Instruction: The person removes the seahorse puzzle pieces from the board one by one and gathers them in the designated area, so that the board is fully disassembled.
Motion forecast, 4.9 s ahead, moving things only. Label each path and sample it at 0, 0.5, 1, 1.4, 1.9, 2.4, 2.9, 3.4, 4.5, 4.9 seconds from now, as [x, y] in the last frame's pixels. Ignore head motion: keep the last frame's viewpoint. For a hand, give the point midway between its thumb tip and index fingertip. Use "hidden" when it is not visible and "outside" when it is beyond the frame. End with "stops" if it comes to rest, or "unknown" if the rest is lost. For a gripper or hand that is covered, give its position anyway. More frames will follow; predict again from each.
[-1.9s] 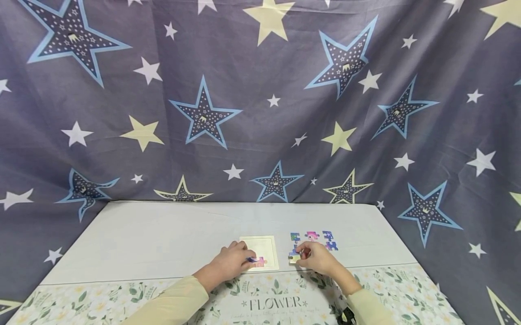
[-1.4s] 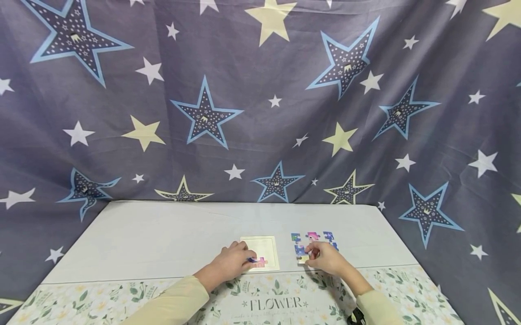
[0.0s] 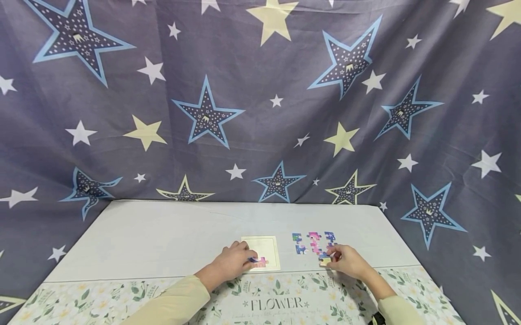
yellow and blue puzzle piece: [325, 260] [330, 260] [335, 261] stops
right hand: [321, 260] [326, 259] [331, 261] [333, 262] [334, 261] [334, 259] [333, 259] [334, 259] [329, 253] [316, 250]

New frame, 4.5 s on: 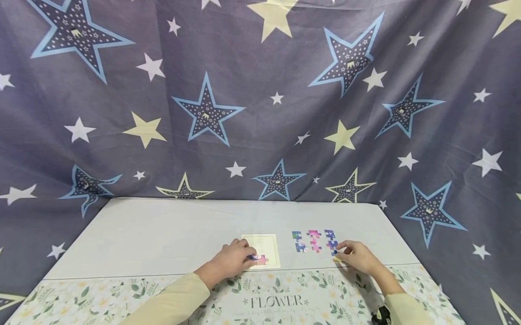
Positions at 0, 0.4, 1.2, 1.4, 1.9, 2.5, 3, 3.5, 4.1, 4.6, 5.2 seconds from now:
right hand: [329, 251] [316, 248] [284, 248] [276, 250] [263, 255] [256, 258] stops

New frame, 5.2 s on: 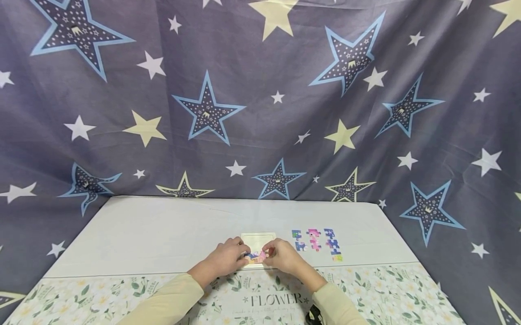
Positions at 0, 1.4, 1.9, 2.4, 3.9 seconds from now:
pink puzzle piece: [260, 257] [280, 257] [288, 257] [295, 257] [314, 259]
right hand: [258, 255] [278, 256] [286, 255] [292, 255] [311, 257]

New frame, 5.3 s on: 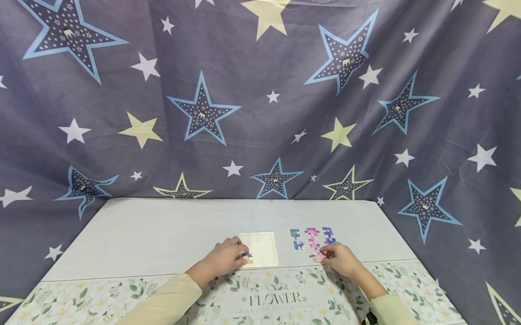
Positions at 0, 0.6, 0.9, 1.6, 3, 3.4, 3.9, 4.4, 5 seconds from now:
right hand: [315, 255] [315, 256] [315, 256] [315, 255] [302, 247] [290, 247] [273, 249] [259, 251] [245, 256]

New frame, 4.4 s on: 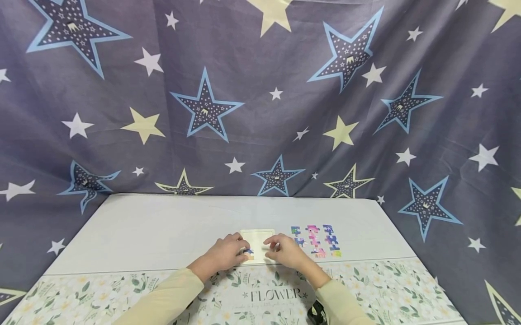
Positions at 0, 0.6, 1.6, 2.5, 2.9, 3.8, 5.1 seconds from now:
right hand: [260, 248] [246, 252] stops

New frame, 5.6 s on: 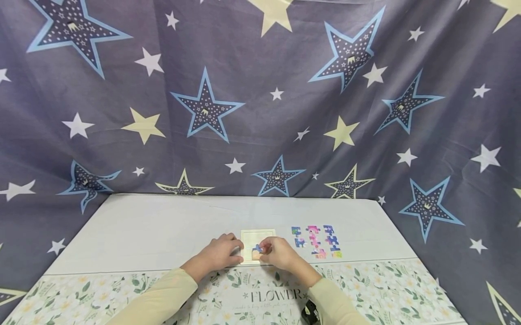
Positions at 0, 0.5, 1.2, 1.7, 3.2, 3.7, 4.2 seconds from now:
peach and blue puzzle piece: [256, 253] [263, 252] [274, 253] [284, 252] [301, 255] stops
right hand: [255, 253] [261, 253] [272, 252] [281, 251] [299, 255] stops

